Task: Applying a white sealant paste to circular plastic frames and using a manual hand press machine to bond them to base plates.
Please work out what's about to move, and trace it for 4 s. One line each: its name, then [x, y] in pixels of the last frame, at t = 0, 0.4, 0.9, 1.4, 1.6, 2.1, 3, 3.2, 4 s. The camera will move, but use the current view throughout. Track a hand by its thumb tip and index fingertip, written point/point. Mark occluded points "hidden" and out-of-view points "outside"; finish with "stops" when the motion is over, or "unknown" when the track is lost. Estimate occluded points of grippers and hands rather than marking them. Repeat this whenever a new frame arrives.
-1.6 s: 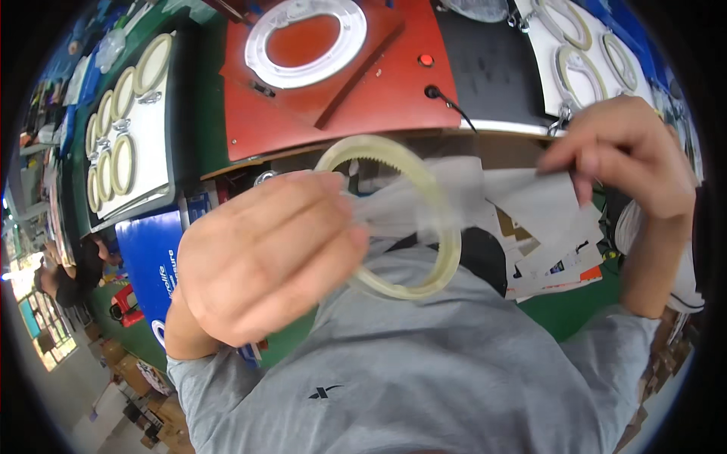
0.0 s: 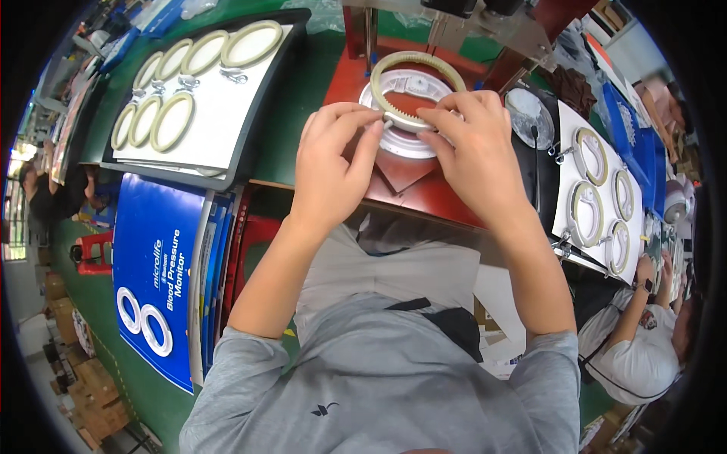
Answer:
beige toothed plastic ring: [418, 91] [395, 89] [425, 87] [406, 86] [414, 90] stops
left hand: [375, 129]/[371, 119] [361, 126]/[359, 106] [437, 137]/[413, 103] [424, 116]/[412, 91] [429, 123]/[422, 94] [330, 138]/[319, 117] [322, 135]/[311, 114] [347, 128]/[343, 100] [328, 135]/[320, 124]
right hand: [428, 136]/[426, 115] [579, 55]/[580, 25] unknown

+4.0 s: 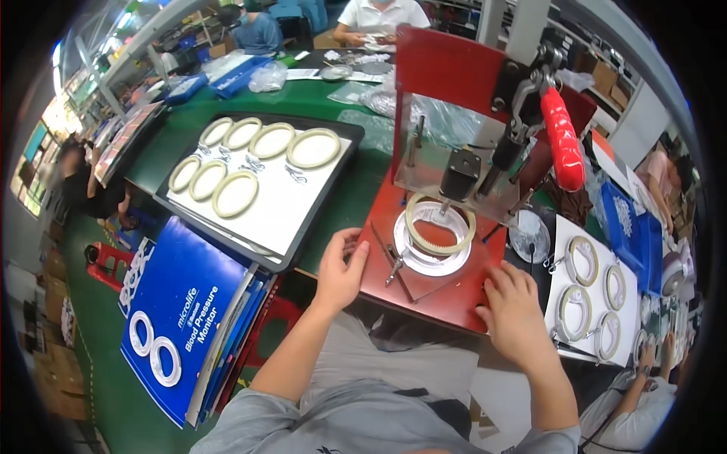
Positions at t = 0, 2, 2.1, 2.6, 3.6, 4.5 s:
left hand: [366, 244]/[360, 233] [408, 262]/[410, 252] [405, 257]/[406, 250] [399, 259]/[401, 253] [395, 266]/[402, 256] [394, 260]/[400, 245]
right hand: [481, 309]/[492, 279] [444, 262]/[441, 254] [449, 260]/[442, 250] [447, 262]/[441, 251] [448, 261]/[448, 245] [427, 269]/[429, 256]

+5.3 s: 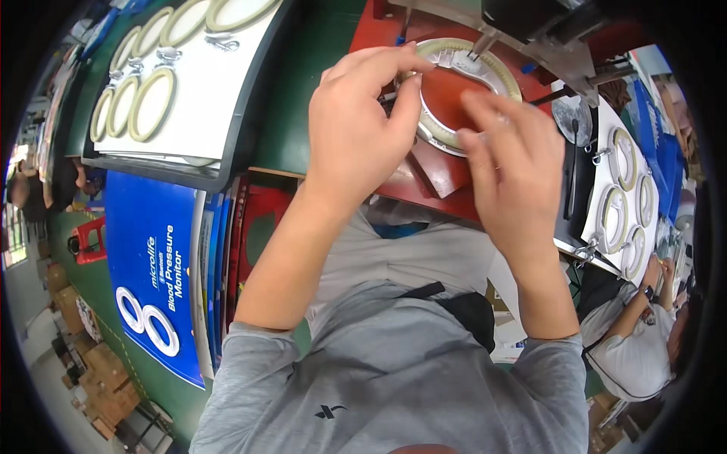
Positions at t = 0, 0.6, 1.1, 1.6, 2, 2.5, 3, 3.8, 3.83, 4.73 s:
beige toothed plastic ring: [462, 95] [451, 97] [454, 96] [442, 90] [455, 139] [547, 236] [646, 255] [636, 249] stops
white ring-shaped base plate: [460, 99] [460, 99] [460, 99] [446, 94] [464, 144] [552, 239] [647, 255] [636, 249] stops
left hand: [414, 82]/[421, 71] [412, 83]/[420, 70] [406, 84]/[399, 58] [401, 75]/[372, 54] [420, 152]/[410, 129] [491, 310]/[502, 272] [473, 378]/[476, 370] [476, 366]/[475, 359] [477, 364]/[476, 358] [164, 289]/[143, 297]
right hand: [463, 139]/[473, 100] [447, 96]/[492, 57] unknown

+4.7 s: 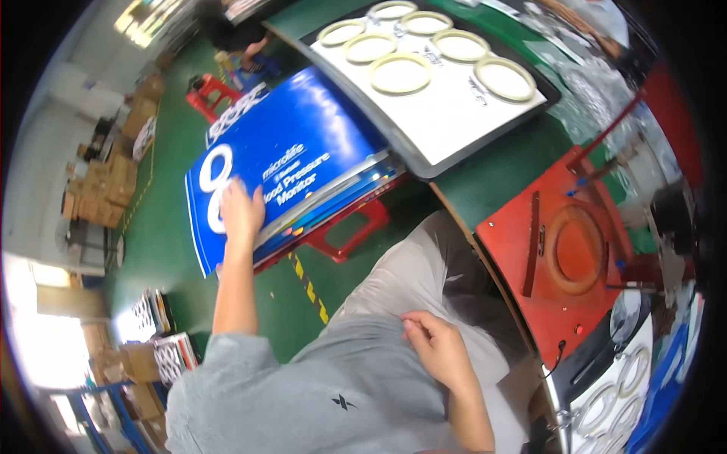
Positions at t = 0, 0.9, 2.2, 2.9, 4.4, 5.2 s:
black-handled brush: [595, 358] [595, 358] [595, 358] [595, 358] [630, 326] [597, 377]
beige toothed plastic ring: [504, 79] [504, 79] [488, 64] [506, 323] [523, 302] [526, 356]
white ring-shaped base plate: [224, 210] [573, 268] [578, 253] stops
left hand: [255, 188]/[233, 175] [541, 302]/[557, 295] [468, 72]/[451, 80] [471, 293]/[494, 259] [486, 285]/[502, 270] [495, 292]/[530, 285]
right hand: [410, 322]/[406, 316] [402, 327]/[399, 324] [419, 331]/[417, 327] [527, 342]/[513, 336] [622, 342]/[620, 343] [592, 398]/[591, 381]

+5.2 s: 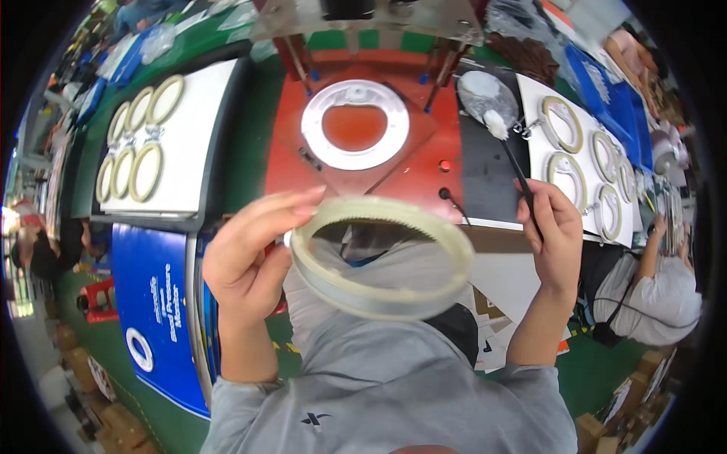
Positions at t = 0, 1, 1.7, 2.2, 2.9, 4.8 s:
black-handled brush: [517, 173] [468, 248] [526, 151] [509, 161] [500, 152] [500, 152]
beige toothed plastic ring: [382, 257] [365, 337] [381, 272] [323, 223] [360, 117] [359, 102]
left hand: [300, 243]/[307, 210] [299, 296]/[291, 270] [299, 266]/[314, 257] [285, 226]/[282, 193] [332, 125]/[314, 131] [391, 128]/[370, 102]
right hand: [539, 190]/[520, 181] [541, 280]/[523, 244] [532, 160]/[527, 148] [505, 166]/[509, 146] [357, 157]/[361, 139] unknown

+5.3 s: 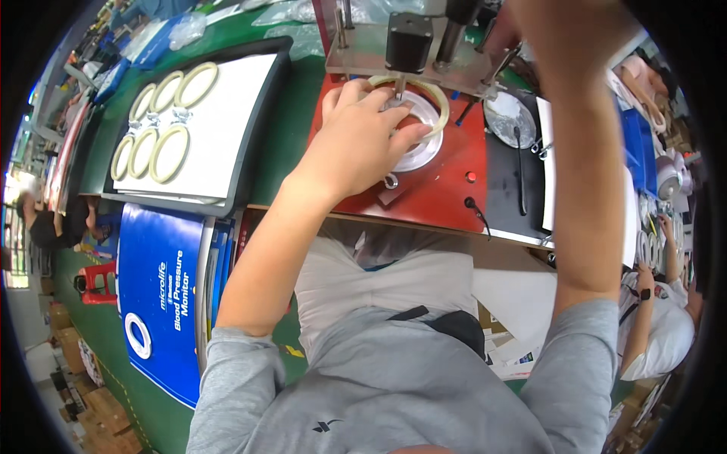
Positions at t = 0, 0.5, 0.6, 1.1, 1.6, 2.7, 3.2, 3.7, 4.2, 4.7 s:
left hand: [415, 132]/[409, 111] [433, 130]/[414, 109] [434, 131]/[417, 111] [320, 154]/[315, 140] [315, 166]/[313, 150] [392, 147]/[391, 136] [373, 147]/[376, 137] [371, 154]/[370, 147] [370, 160]/[373, 149] [368, 173]/[376, 151]

